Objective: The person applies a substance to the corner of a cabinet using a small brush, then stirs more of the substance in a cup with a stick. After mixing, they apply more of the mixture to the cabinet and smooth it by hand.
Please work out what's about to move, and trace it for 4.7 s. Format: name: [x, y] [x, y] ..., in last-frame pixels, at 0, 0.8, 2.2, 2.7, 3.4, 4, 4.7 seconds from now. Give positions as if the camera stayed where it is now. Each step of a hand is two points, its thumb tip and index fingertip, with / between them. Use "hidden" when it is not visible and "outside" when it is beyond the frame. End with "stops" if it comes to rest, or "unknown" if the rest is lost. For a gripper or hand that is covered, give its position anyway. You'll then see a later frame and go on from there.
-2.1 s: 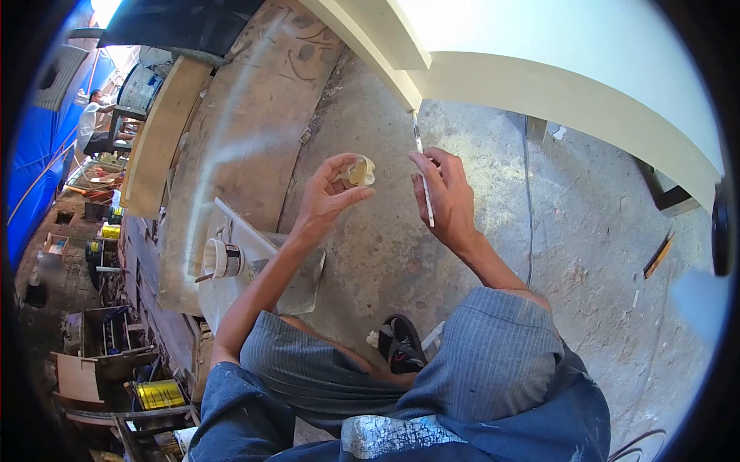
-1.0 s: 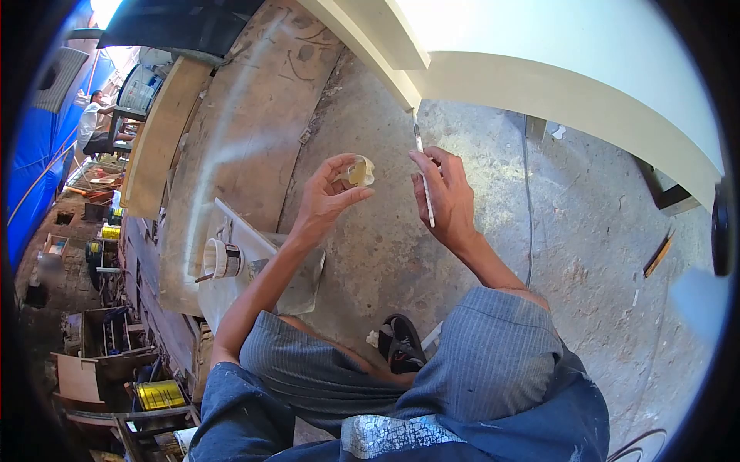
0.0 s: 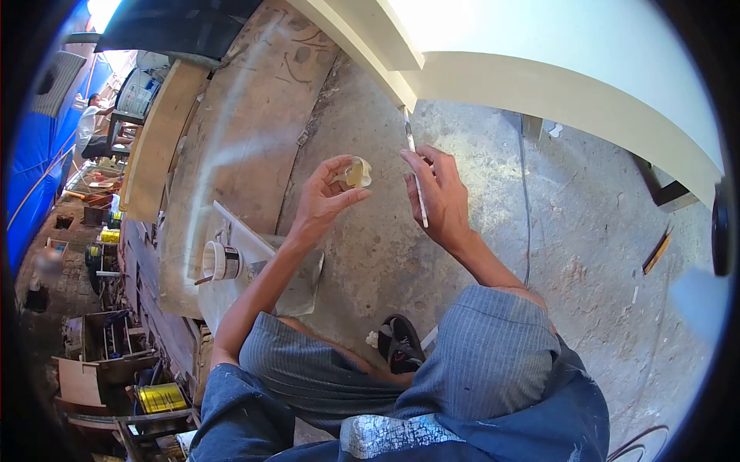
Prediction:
thin white paintbrush: [415, 169] [419, 172] [548, 236] [554, 247] [544, 228] [511, 192] [499, 201]
small clear cup of putty: [355, 174] [354, 173] [425, 173] [442, 179] [409, 160] [236, 299] [239, 300]
left hand: [365, 193]/[354, 159] [365, 193]/[352, 158] [438, 205]/[434, 149] [448, 210]/[443, 154] [429, 190]/[402, 142] [248, 300]/[230, 293] [228, 267]/[206, 256]
right hand: [412, 178]/[407, 151] [415, 182]/[411, 156] [540, 233]/[540, 221] [548, 242]/[544, 232] [546, 226]/[540, 219] [507, 185]/[504, 189] [491, 197]/[496, 202]

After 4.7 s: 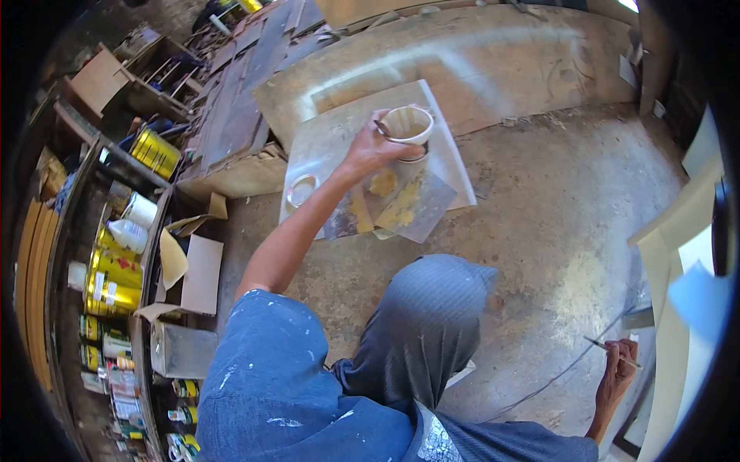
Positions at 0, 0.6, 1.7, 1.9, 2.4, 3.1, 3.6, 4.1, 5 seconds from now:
thin white paintbrush: [613, 352] [630, 386] [608, 433] [613, 437] [614, 419] [616, 430] [603, 424] [612, 416] [598, 418]
white ribbed mixing cup: [408, 131] [626, 330] [632, 378] [636, 377] [629, 374] [626, 372] [610, 378] [614, 371] [604, 371]
flat brown stirring stick: [383, 128] [622, 338] [634, 409] [638, 408] [645, 397] [643, 404] [621, 404] [634, 395] [618, 395]
left hand: [420, 153]/[394, 114] [605, 352]/[649, 304] [612, 387]/[659, 372] [616, 388]/[663, 368] [610, 383]/[657, 368] [603, 381]/[653, 366] [592, 385]/[639, 377] [591, 383]/[641, 370] [582, 378]/[633, 368]
right hand: [615, 347]/[608, 350] [617, 374]/[643, 356] [605, 424]/[624, 410] [615, 425]/[629, 418] [618, 405]/[633, 396] [620, 414]/[637, 406] [599, 418]/[607, 412] [614, 406]/[624, 402] [592, 408]/[602, 398]

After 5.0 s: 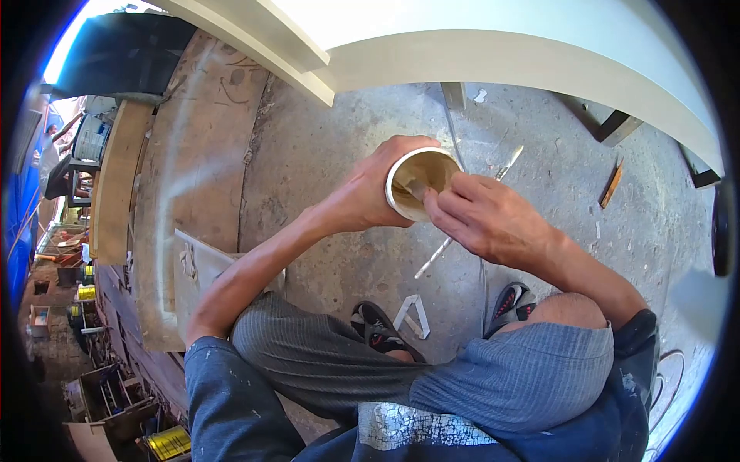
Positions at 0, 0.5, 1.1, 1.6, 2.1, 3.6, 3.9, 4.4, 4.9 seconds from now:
thin white paintbrush: [472, 214] [469, 220] [475, 211] [478, 204] [477, 189] [447, 159] [454, 165] [471, 183] [474, 169]
white ribbed mixing cup: [423, 185] [423, 193] [418, 185] [419, 181] [407, 153] [411, 169] [409, 155] [399, 145] [396, 139]
flat brown stirring stick: [421, 192] [417, 202] [421, 197] [425, 192] [419, 170] [423, 179] [423, 157] [425, 162] [414, 146]
left hand: [415, 219]/[429, 143] [416, 225]/[437, 155] [414, 220]/[429, 146] [414, 216]/[425, 137] [416, 196]/[401, 107] [415, 200]/[408, 130] [416, 198]/[392, 111] [422, 183]/[384, 105] [409, 172]/[373, 97]
right hand: [451, 220]/[434, 208] [451, 223]/[434, 213] [457, 217]/[439, 209] [462, 205]/[446, 195] [459, 186]/[444, 167] [435, 179]/[437, 176] [448, 163]/[442, 150] [451, 180]/[443, 169] [448, 165]/[438, 150]

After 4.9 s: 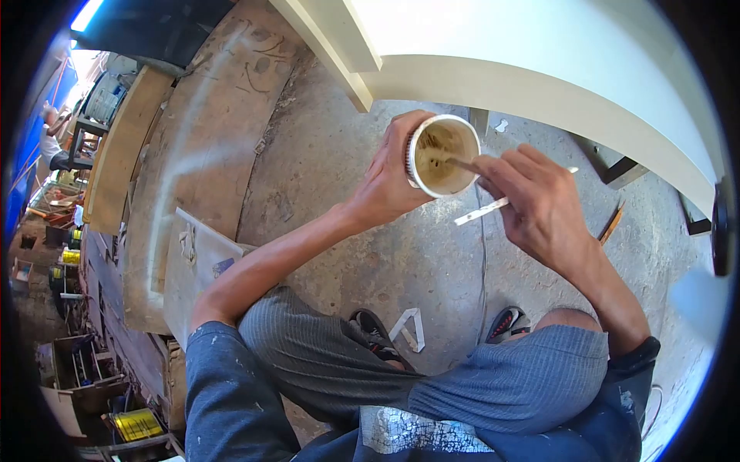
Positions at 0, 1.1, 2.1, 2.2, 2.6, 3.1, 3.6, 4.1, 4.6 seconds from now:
thin white paintbrush: [517, 196] [512, 200] [505, 207] [499, 214] [499, 220] [511, 206] [504, 196] [510, 207] [585, 235]
white ribbed mixing cup: [443, 156] [444, 157] [451, 172] [448, 171] [448, 177] [447, 177] [447, 171] [490, 181] [550, 180]
flat brown stirring stick: [467, 166] [461, 171] [461, 174] [456, 185] [454, 186] [461, 190] [461, 171] [504, 189] [564, 190]
left hand: [446, 189]/[431, 113] [448, 190]/[435, 117] [453, 207]/[440, 131] [450, 208]/[439, 133] [452, 211]/[445, 136] [452, 206]/[442, 134] [454, 203]/[443, 131] [482, 215]/[496, 150] [551, 212]/[538, 145]
right hand: [494, 189]/[490, 174] [491, 192]/[478, 169] [489, 198]/[479, 179] [484, 208]/[470, 191] [481, 207]/[468, 195] [493, 203]/[486, 194] [484, 189]/[483, 183] [509, 199]/[507, 182] [567, 215]/[574, 195]

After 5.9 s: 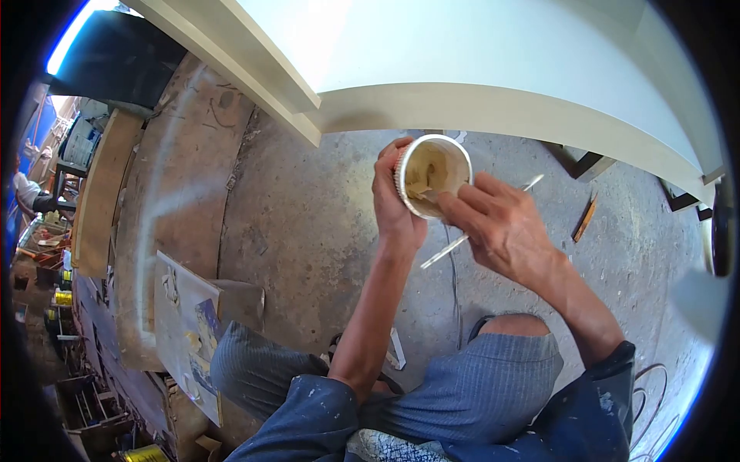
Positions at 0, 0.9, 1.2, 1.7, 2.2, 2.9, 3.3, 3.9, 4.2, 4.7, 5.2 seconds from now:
thin white paintbrush: [483, 223] [495, 216] [476, 228] [497, 214] [491, 202] [502, 209] [500, 206] [475, 238] [471, 225] [487, 228] [481, 209]
flat brown stirring stick: [434, 196] [446, 196] [433, 197] [451, 195] [455, 174] [459, 190] [459, 183] [439, 212] [433, 185] [444, 208] [447, 173]
left hand: [381, 156]/[410, 138] [390, 151]/[417, 139] [393, 155]/[421, 145] [394, 157]/[416, 145] [398, 154]/[423, 144] [400, 159]/[423, 150] [397, 158]/[420, 148] stops
right hand: [464, 215]/[453, 196] [473, 211]/[465, 199] [461, 213]/[451, 202] [485, 210]/[477, 200] [474, 188]/[467, 184] [485, 200]/[482, 196] [485, 196]/[481, 192] [463, 223]/[453, 220] [456, 208]/[450, 204] [475, 211]/[469, 210] [467, 193]/[458, 183]

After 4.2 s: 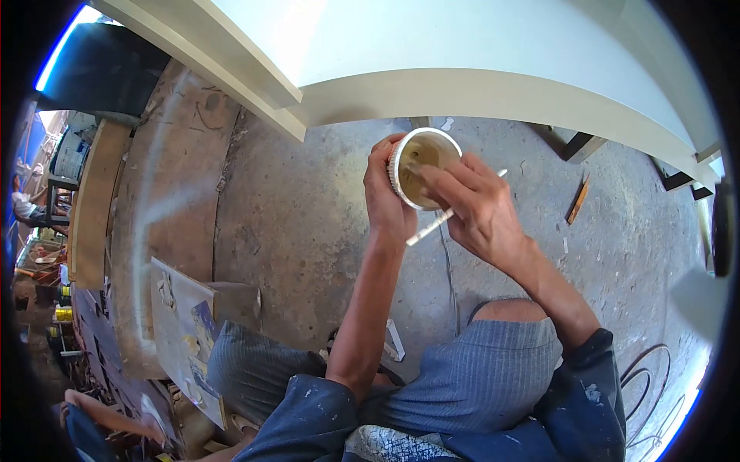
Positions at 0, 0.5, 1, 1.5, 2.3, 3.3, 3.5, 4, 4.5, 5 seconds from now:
thin white paintbrush: [458, 208] [475, 211] [468, 192] [513, 155] [424, 179] [460, 116] [443, 115] [433, 165] [441, 175] [447, 121]
white ribbed mixing cup: [425, 169] [420, 170] [424, 166] [414, 156] [401, 157] [380, 146] [380, 151] [386, 162] [396, 161] [358, 139]
flat brown stirring stick: [417, 170] [430, 193] [431, 158] [457, 144] [412, 168] [408, 120] [390, 140] [388, 156] [395, 163] [390, 126]
left hand: [378, 145]/[403, 132] [378, 148]/[401, 138] [380, 144]/[401, 133] [360, 134]/[393, 128] [347, 139]/[377, 137] [327, 141]/[362, 124] [331, 142]/[366, 124] [343, 142]/[371, 132] [351, 144]/[377, 135] [307, 145]/[340, 122]
right hand: [442, 192]/[435, 188] [463, 194]/[456, 194] [453, 177]/[442, 166] [479, 138]/[470, 149] [421, 168]/[412, 162] [421, 102]/[421, 117] [407, 138]/[405, 133] [413, 163]/[404, 161] [419, 170]/[409, 165] [402, 110]/[403, 126]

